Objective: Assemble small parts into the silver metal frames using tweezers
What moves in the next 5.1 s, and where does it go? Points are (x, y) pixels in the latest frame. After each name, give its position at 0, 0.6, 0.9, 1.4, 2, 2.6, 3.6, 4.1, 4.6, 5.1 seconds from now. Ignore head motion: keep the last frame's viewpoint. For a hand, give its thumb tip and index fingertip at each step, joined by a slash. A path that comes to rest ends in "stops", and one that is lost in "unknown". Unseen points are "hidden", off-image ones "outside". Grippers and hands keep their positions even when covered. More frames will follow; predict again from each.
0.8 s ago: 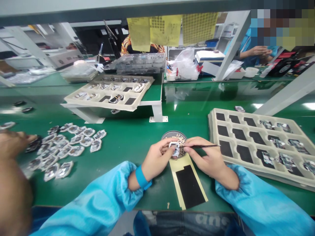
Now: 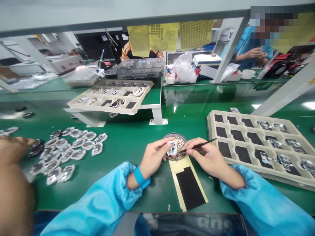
silver metal frame: (172, 148) (174, 155) (173, 152) (172, 153) (170, 142) (172, 143) (174, 145) (172, 148) stops
black tweezers: (199, 145) (289, 123) (288, 137) (253, 127) (187, 138) (188, 137) (184, 139) (182, 140) (182, 142) (182, 146)
small circuit board: hidden hidden hidden (234, 132) (174, 147) (173, 144) (174, 145) (172, 148) stops
left hand: (173, 143)/(176, 139) (181, 153)/(176, 149) (179, 149)/(175, 145) (179, 149)/(176, 147) (164, 137)/(171, 135) (174, 148)/(174, 137) (177, 147)/(178, 143) (176, 148)/(176, 144) (174, 148)/(175, 143) (173, 150)/(178, 146)
right hand: (188, 150)/(187, 149) (281, 128)/(278, 131) (278, 141)/(279, 139) (241, 131)/(234, 129) (178, 146)/(178, 149) (178, 142)/(180, 147) (176, 148)/(177, 145) (173, 150)/(174, 148) (177, 146)/(176, 143) (179, 150)/(178, 149)

